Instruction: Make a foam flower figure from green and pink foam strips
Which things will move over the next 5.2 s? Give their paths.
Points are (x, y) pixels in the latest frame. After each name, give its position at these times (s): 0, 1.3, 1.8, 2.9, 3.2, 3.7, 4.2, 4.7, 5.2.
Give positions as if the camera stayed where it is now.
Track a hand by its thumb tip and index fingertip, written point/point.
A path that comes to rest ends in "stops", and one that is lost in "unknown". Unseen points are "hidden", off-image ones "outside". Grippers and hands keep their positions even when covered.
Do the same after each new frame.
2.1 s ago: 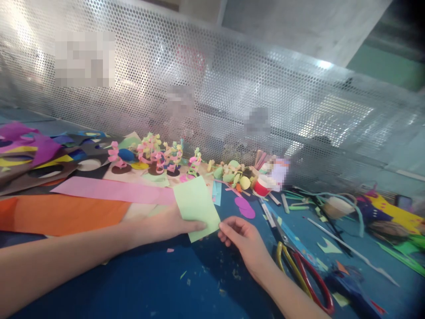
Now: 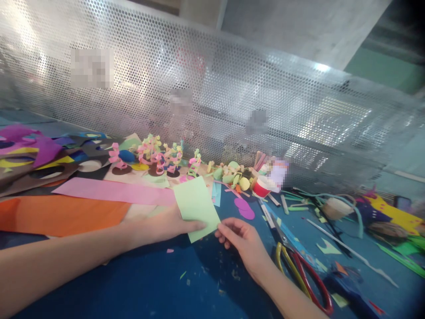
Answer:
left hand: (207, 224)/(208, 211) (207, 233)/(210, 227) (206, 228)/(211, 224) (206, 233)/(210, 225) (206, 229)/(209, 221) (207, 234)/(209, 216) (206, 230)/(210, 215) (207, 232)/(210, 216) (207, 237)/(212, 216)

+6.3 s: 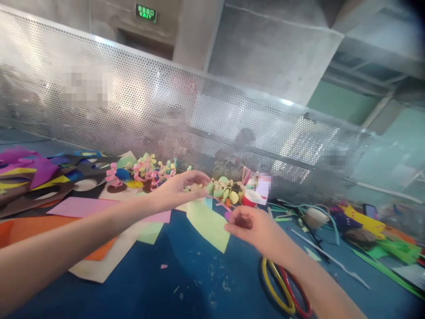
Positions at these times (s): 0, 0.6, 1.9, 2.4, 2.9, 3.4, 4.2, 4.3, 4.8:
light green foam sheet: (208, 223) (202, 182) (190, 185) (196, 184) (199, 183) (199, 180) (196, 184) (200, 180) (199, 183)
left hand: (208, 193)/(212, 182) (226, 168)/(226, 171) (218, 150)/(216, 160) stops
right hand: (226, 226)/(230, 227) (233, 171)/(235, 176) (227, 156)/(223, 165) (225, 159)/(225, 165) (228, 154)/(225, 164) stops

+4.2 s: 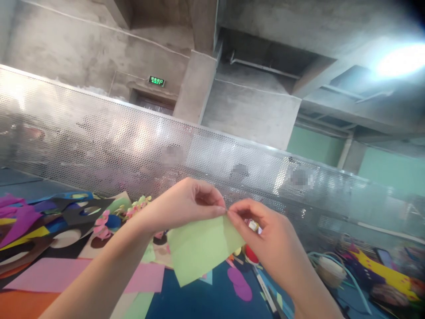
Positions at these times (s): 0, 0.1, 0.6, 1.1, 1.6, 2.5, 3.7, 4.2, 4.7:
light green foam sheet: (203, 248) (206, 243) (206, 247) (207, 241) (207, 235) (206, 241) (208, 257) stops
left hand: (224, 210)/(222, 214) (225, 212)/(221, 215) (225, 211)/(222, 216) (227, 211)/(222, 215) (225, 211)/(221, 214) (223, 212)/(221, 216) (223, 218)/(221, 221) (219, 221)/(217, 223) (218, 222)/(215, 226)
right hand: (232, 215)/(231, 221) (232, 215)/(231, 220) (234, 216)/(230, 221) (235, 214)/(231, 219) (234, 213)/(231, 221) (236, 214)/(230, 219) (232, 218)/(228, 228) stops

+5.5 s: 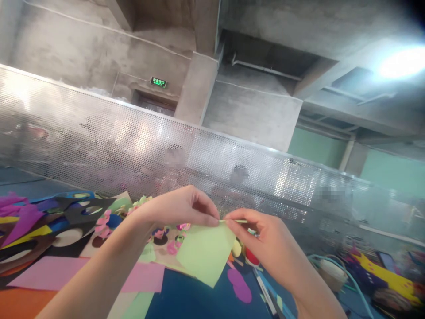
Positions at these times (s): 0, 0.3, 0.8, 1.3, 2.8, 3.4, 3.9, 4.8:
light green foam sheet: (207, 252) (208, 244) (208, 248) (208, 250) (215, 220) (215, 219) (213, 221) (213, 224)
left hand: (219, 224)/(217, 226) (219, 221)/(217, 221) (218, 223)/(217, 225) (219, 223)/(220, 224) (216, 206)/(221, 199) (220, 198)/(223, 198) (218, 202)/(220, 203) (218, 207)/(219, 207)
right hand: (230, 222)/(221, 221) (238, 213)/(235, 222) (237, 218)/(230, 218) (232, 222)/(222, 222) (239, 205)/(234, 218) (237, 211)/(237, 217) (237, 212)/(236, 217) (231, 214)/(230, 217)

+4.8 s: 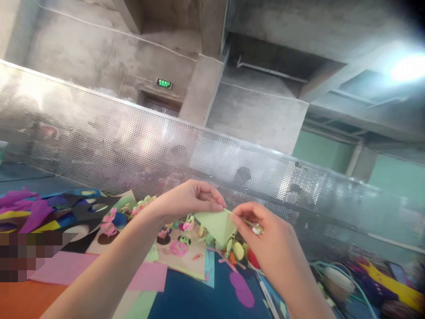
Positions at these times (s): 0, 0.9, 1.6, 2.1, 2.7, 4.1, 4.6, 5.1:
light green foam sheet: (218, 225) (219, 226) (219, 224) (221, 222) (223, 218) (223, 227) stops
left hand: (224, 209)/(225, 209) (222, 216)/(222, 214) (222, 216)/(221, 216) (221, 215)/(220, 215) (221, 212)/(221, 213) (214, 219)/(217, 222) stops
right hand: (237, 217)/(235, 220) (235, 217)/(234, 224) (233, 220)/(230, 225) (231, 217)/(226, 225) (232, 215)/(227, 220) unknown

